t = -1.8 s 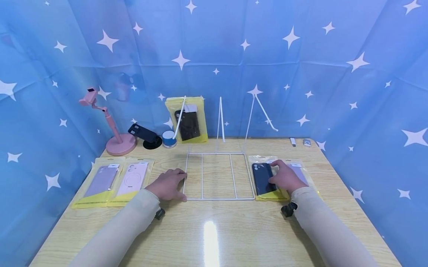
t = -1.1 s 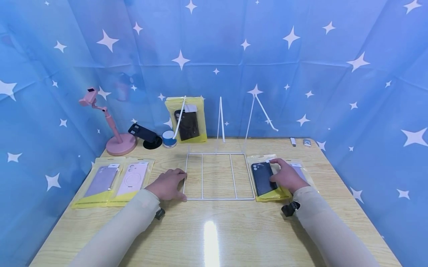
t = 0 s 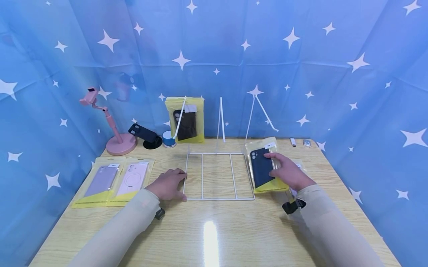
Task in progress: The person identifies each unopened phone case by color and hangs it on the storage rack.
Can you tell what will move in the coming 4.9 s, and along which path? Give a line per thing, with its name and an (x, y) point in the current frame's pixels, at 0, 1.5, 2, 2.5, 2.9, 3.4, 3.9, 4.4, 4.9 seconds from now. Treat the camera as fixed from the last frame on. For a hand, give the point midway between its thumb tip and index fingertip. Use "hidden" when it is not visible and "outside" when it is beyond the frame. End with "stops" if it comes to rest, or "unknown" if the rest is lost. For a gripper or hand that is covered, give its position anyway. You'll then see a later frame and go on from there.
black phone case in yellow package: (265, 166) (210, 151) (201, 150) (195, 154) (192, 151) (192, 148) (193, 141) (194, 131) (193, 126)
right hand: (272, 165) (225, 155) (219, 154) (215, 157) (212, 156) (211, 153) (211, 145) (209, 136) (206, 129)

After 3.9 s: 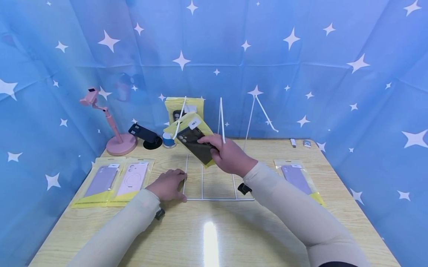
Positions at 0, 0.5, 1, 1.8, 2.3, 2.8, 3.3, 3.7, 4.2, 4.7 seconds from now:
black phone case in yellow package: (193, 141) (194, 131) (193, 126) (185, 124) stops
left hand: (192, 187) (192, 187) (192, 187) (192, 188) (192, 187) (192, 187) (192, 187) (192, 187) (190, 184) (153, 165)
right hand: (211, 145) (209, 136) (206, 130) (205, 135) (218, 154) (242, 174) (250, 185) (254, 188) stops

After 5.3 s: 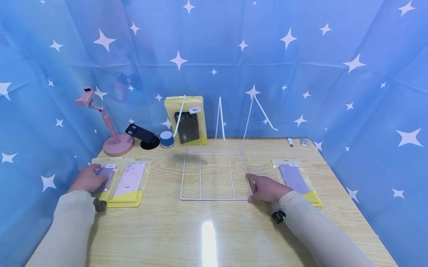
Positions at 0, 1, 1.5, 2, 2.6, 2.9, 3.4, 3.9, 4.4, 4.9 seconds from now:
purple phone case in yellow package: (98, 182) (99, 182) (98, 182) (96, 181) (92, 170) (104, 165) (135, 168) (167, 173) (191, 175) (206, 174)
left hand: (107, 171) (102, 173) (103, 175) (96, 170) (92, 158) (104, 152) (138, 154) (170, 162) (194, 165) (208, 165)

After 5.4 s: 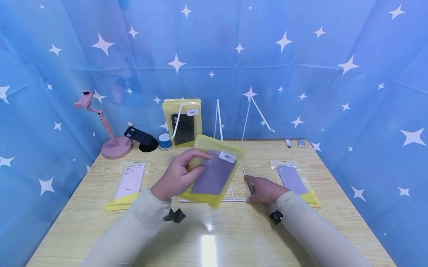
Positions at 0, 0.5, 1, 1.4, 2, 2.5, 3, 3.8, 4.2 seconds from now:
purple phone case in yellow package: (212, 171) (212, 168) (216, 160) (217, 150) (218, 137) (218, 131) (218, 128) (216, 124) (214, 124)
left hand: (212, 164) (213, 159) (215, 151) (216, 141) (218, 128) (218, 121) (219, 122) (212, 131) (202, 146)

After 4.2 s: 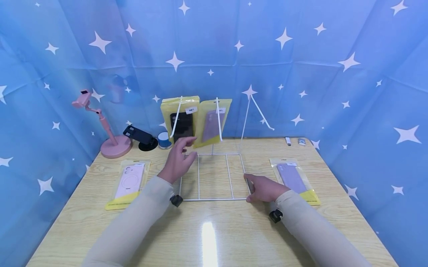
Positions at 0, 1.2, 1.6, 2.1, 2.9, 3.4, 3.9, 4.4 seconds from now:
left hand: (201, 145) (188, 185) stops
right hand: (250, 187) (251, 188) (259, 176) (286, 168) (302, 177) stops

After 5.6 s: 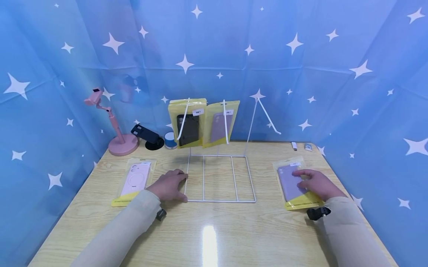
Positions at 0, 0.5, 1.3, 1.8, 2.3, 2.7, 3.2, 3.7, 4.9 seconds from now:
purple phone case in yellow package: (294, 182) (285, 172) (258, 171) (246, 171) (239, 169) (237, 163) (233, 153) (229, 142) (224, 129)
right hand: (301, 180) (292, 171) (267, 175) (258, 177) (254, 176) (251, 170) (245, 159) (239, 146) (233, 135)

